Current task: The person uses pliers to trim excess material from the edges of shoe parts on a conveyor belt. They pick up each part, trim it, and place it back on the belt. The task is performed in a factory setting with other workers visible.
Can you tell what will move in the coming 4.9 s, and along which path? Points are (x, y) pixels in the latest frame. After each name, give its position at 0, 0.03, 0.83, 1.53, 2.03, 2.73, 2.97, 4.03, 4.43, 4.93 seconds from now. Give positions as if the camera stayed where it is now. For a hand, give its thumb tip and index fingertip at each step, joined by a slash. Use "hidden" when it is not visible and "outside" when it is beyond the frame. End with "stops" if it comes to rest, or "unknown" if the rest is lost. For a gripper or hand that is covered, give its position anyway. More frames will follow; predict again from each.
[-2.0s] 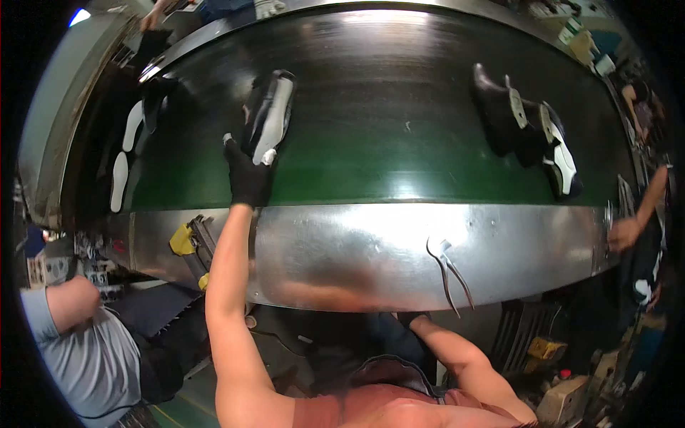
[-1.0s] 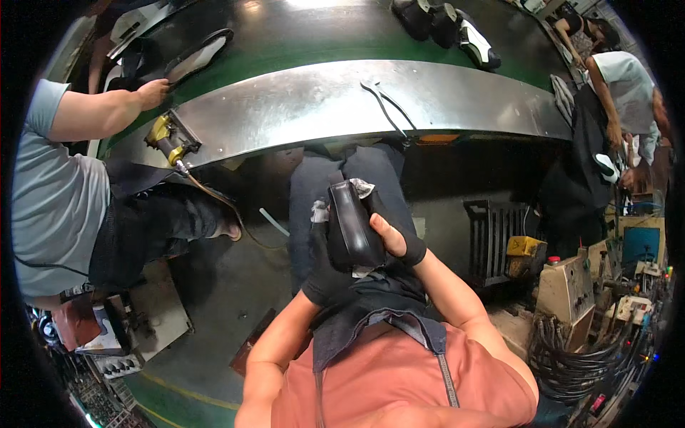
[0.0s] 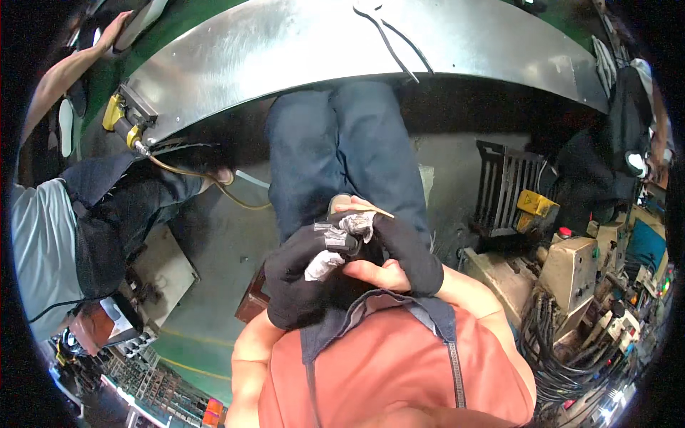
black leather shoe with white insole: (342, 262) (342, 263) (352, 192) (355, 174) (348, 172) (358, 166) (359, 168) (367, 157) (335, 178) (374, 160)
metal lasting pliers: (390, 34) (390, 34) (390, 34) (390, 34) (400, 63) (384, 159) (396, 178) (396, 182) (457, 209) (383, 199)
left hand: (339, 258)/(343, 246) (337, 256)/(342, 245) (323, 173)/(342, 167) (351, 160)/(321, 143) (329, 110)/(320, 110) (363, 188)/(330, 159) (346, 165)/(323, 147) (377, 207)/(348, 179) (337, 163)/(306, 123) (373, 208)/(337, 173)
right hand: (348, 274)/(340, 220) (347, 273)/(340, 221) (358, 239)/(364, 190) (388, 60)/(410, 47) (402, 78)/(412, 86) (390, 172)/(407, 160) (395, 175)/(415, 182) (406, 195)/(416, 194) (459, 222)/(456, 234) (390, 206)/(410, 196)

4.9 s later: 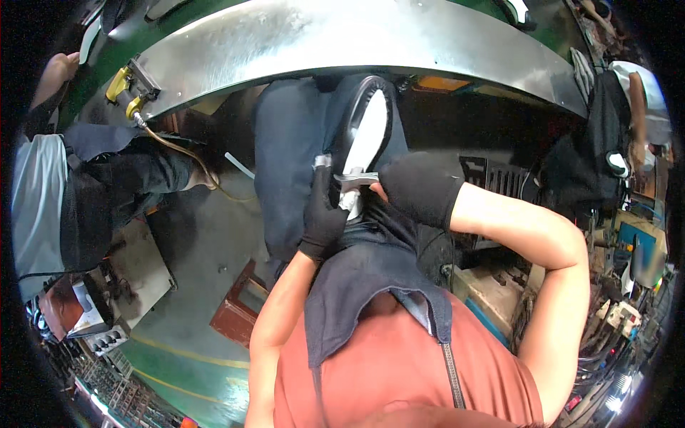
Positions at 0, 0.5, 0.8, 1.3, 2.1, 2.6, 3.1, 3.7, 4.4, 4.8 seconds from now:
black leather shoe with white insole: (362, 144) (345, 134) (330, 137) (350, 141) (345, 146) (327, 148) outside stops
black leather shoe with white insole: (166, 7) (166, 7) (166, 7) (166, 7) (166, 7) (166, 7) (166, 7) outside outside outside
metal lasting pliers: (369, 180) (388, 163) (352, 227) (378, 155) (372, 167) (406, 197) (386, 160) (382, 146) stops
left hand: (359, 194)/(324, 159) (341, 157)/(317, 135) (321, 145)/(321, 138) (336, 134)/(340, 134) (353, 154)/(340, 132) (327, 168)/(333, 156) (308, 3)/(313, 2) outside (206, 4)/outside (182, 53)/(178, 33)
right hand: (377, 186)/(396, 181) (399, 174)/(420, 165) (368, 225)/(369, 210) (384, 169)/(396, 166) (399, 183)/(404, 181) (402, 199)/(395, 220) (384, 161)/(383, 187) (378, 142)/(377, 161) (382, 147)/(380, 172) (382, 139)/(378, 166)

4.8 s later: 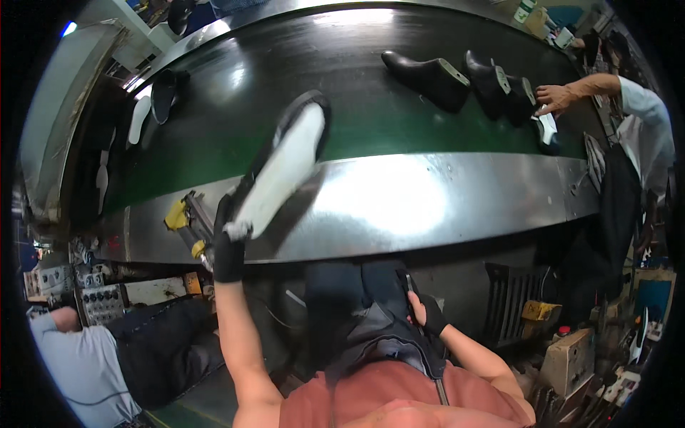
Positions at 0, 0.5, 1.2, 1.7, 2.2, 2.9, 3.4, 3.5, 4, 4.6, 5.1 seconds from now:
black leather shoe with white insole: (280, 166) (380, 396) (374, 402) (386, 389) (374, 335) (384, 342) (370, 326) (366, 323) (371, 323) (382, 310) (372, 331)
metal lasting pliers: (412, 291) (403, 330) (384, 368) (394, 358) (402, 340) (399, 319) (392, 313) (365, 324) (394, 331) (370, 377) (427, 334)
left hand: (240, 223)/(231, 194) (377, 399)/(392, 385) (368, 386)/(373, 375) (376, 370)/(380, 364) (356, 301)/(368, 298) (386, 340)/(364, 308) (363, 296)/(350, 279) (367, 299)/(354, 281) (379, 328)/(378, 319) (392, 337)/(381, 319) (367, 354)/(353, 328)
right hand: (412, 291)/(408, 310) (399, 353)/(391, 344) (376, 393)/(378, 369) (385, 382)/(391, 361) (384, 362)/(396, 337) (404, 328)/(419, 325) (397, 326)/(421, 315) (381, 341)/(395, 328) (398, 343)/(412, 346) (378, 380)/(388, 365) (431, 343)/(437, 344)

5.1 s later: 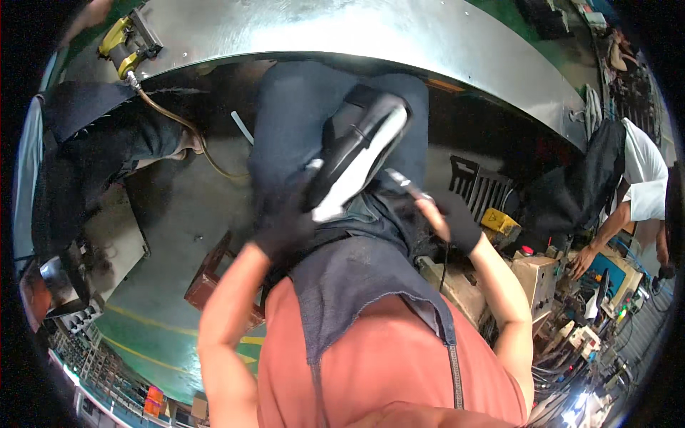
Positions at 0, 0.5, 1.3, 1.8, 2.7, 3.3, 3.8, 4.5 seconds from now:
black leather shoe with white insole: (359, 153) (368, 146) (344, 124) (348, 141) (365, 139) (333, 142) outside outside
metal lasting pliers: (413, 190) (416, 198) (376, 170) (394, 178) (358, 226) (409, 192) (391, 149) (389, 153)
left hand: (332, 207)/(318, 165) (351, 174)/(345, 151) (341, 152)/(317, 122) (321, 127)/(336, 131) (366, 190)/(346, 130) (332, 167)/(331, 137) outside (305, 171)/(304, 184)
right hand: (419, 203)/(423, 208) (422, 209)/(416, 216) (384, 187)/(400, 181) (402, 191)/(405, 199) (383, 213)/(406, 196) (407, 202)/(387, 215) (395, 151)/(383, 160) (393, 154)/(377, 166)

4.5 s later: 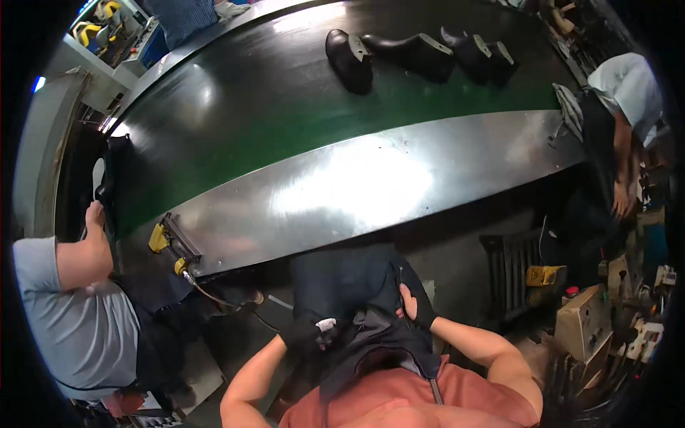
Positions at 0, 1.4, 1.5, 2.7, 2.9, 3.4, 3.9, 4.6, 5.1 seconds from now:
metal lasting pliers: (400, 284) (403, 282) (404, 281) (393, 276) (393, 274) (394, 269) (396, 267) (394, 270) (387, 286)
right hand: (401, 285)/(396, 296) (400, 286)/(399, 289) (401, 286)/(400, 289) (394, 285)/(394, 274) (395, 281)/(395, 272) (395, 277)/(396, 266) (397, 276)/(397, 268) (394, 280)/(397, 267) (389, 294)/(390, 288)

